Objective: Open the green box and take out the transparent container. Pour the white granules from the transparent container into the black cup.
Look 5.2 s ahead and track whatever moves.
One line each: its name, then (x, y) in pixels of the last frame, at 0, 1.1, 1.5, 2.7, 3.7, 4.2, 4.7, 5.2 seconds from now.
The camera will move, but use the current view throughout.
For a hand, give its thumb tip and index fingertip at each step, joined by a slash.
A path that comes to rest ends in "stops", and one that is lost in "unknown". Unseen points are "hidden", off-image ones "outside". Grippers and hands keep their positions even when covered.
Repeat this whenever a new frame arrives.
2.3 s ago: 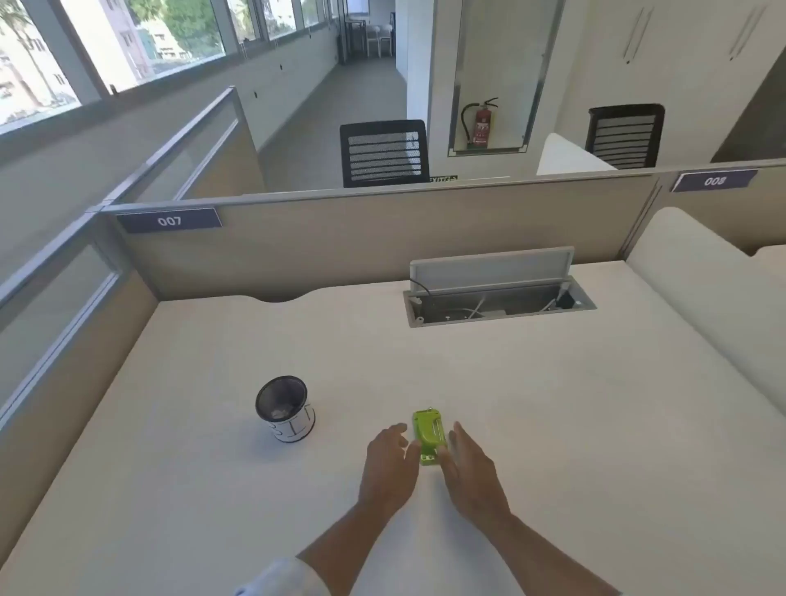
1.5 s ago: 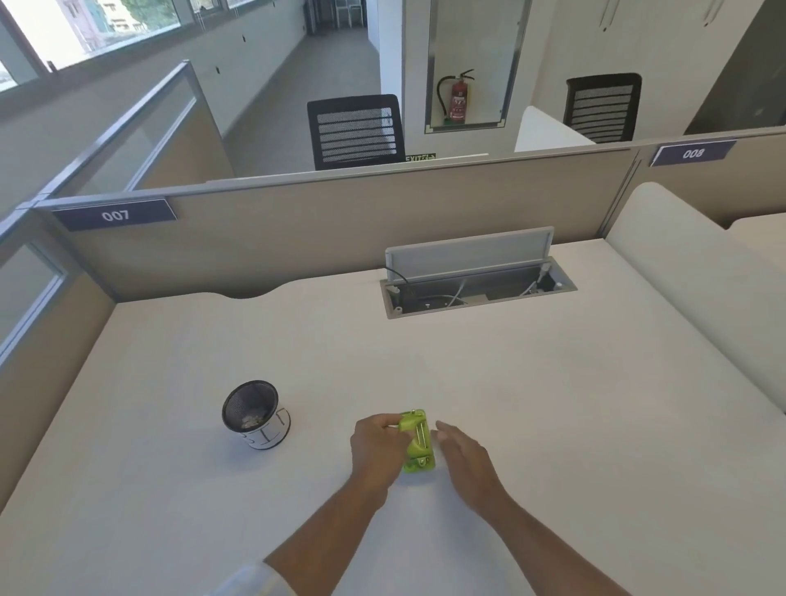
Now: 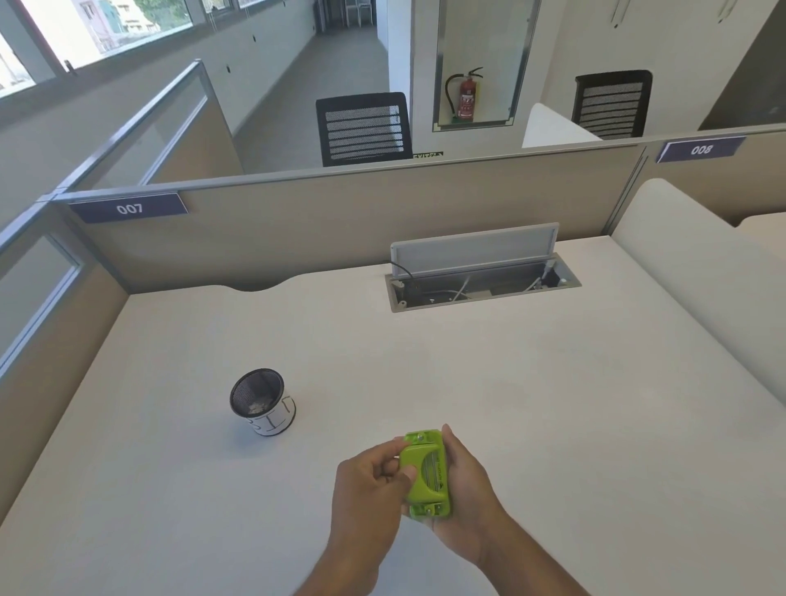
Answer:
green box (hole punch): (426, 473) (365, 461) (336, 470) (333, 474) (326, 476) stops
transparent plastic container: hidden (438, 470) (438, 470) (427, 467) (258, 380) (245, 374) (248, 380) (252, 379)
left hand: (405, 475)/(410, 445) (343, 428)/(365, 435) (342, 450)/(344, 453) (338, 441)/(319, 440) (229, 369)/(236, 378) (220, 361)/(227, 364) (228, 371)/(232, 372) (230, 380)/(233, 376)
right hand: (441, 427)/(396, 447) (449, 423)/(402, 442) (448, 424)/(403, 445) (436, 418)/(396, 443) (272, 344)/(259, 376) (270, 368)/(268, 360) (266, 381)/(262, 385) (275, 398)/(260, 387)

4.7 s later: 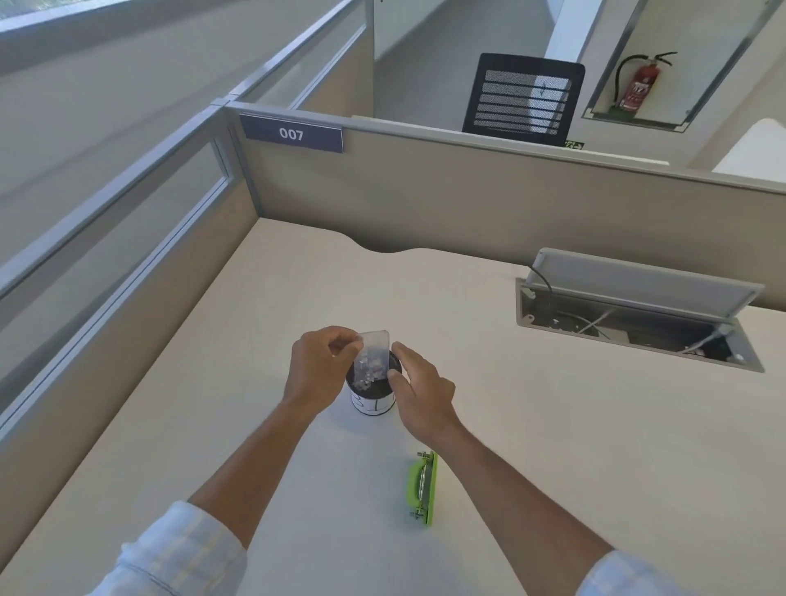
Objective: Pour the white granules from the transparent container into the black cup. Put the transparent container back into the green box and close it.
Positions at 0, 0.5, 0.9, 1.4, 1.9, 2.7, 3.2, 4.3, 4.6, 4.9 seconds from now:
transparent plastic container: (372, 359) (377, 359) (379, 364) (378, 367) (377, 370) (359, 349) (370, 352) (531, 516) (546, 538) (548, 544)
left hand: (355, 343)/(358, 344) (356, 353)/(359, 350) (357, 361)/(361, 356) (357, 367)/(363, 366) (352, 376)/(359, 373) (338, 355)/(337, 353) (334, 344)/(343, 348) (431, 472)/(430, 432) (433, 552)/(430, 442) (438, 531)/(430, 443)
right hand: (398, 373)/(391, 373) (402, 395)/(388, 375) (393, 388)/(392, 351) (390, 393)/(405, 350) (379, 398)/(408, 346) (384, 396)/(428, 336) (418, 392)/(429, 356) (560, 476)/(496, 474) (576, 498)/(511, 495) (579, 507)/(514, 503)

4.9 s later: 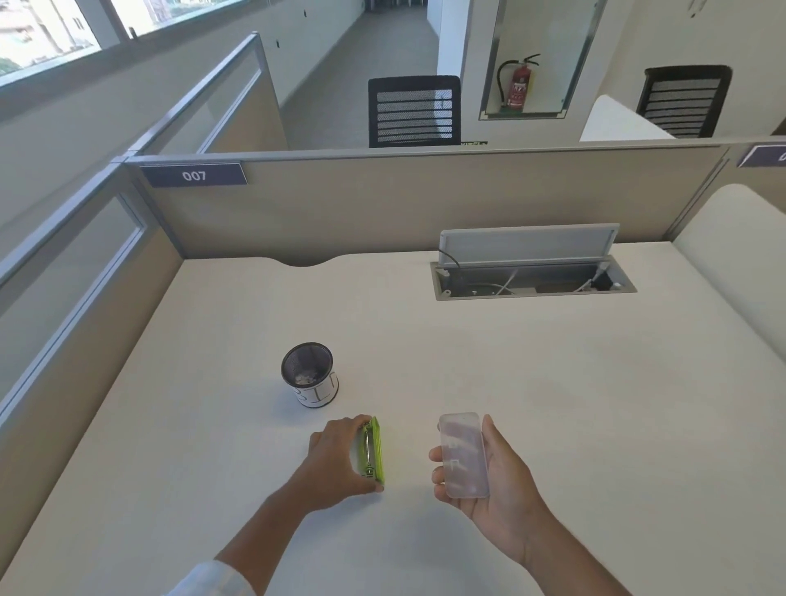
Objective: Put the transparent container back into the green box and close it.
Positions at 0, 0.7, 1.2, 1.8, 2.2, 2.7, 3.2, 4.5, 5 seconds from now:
green box (hole punch): (370, 451) (422, 432) (439, 440) (442, 441) (443, 441) (437, 444) (427, 438) (435, 446) (441, 449)
transparent plastic container: (463, 455) (452, 443) hidden hidden hidden hidden hidden hidden hidden
left hand: (386, 482)/(369, 413) (429, 470)/(421, 394) (437, 474)/(435, 408) (452, 475)/(444, 405) (443, 433)/(413, 378) (412, 414)/(436, 416) (402, 412)/(415, 413) (431, 463)/(435, 418) (439, 466)/(439, 423)
right hand: (479, 417)/(434, 433) (467, 408)/(422, 415) (457, 407)/(419, 412) (457, 414)/(421, 413) (461, 416)/(424, 417) (452, 421)/(414, 430) (440, 426)/(412, 434) (459, 417)/(441, 423) (470, 419)/(461, 425)

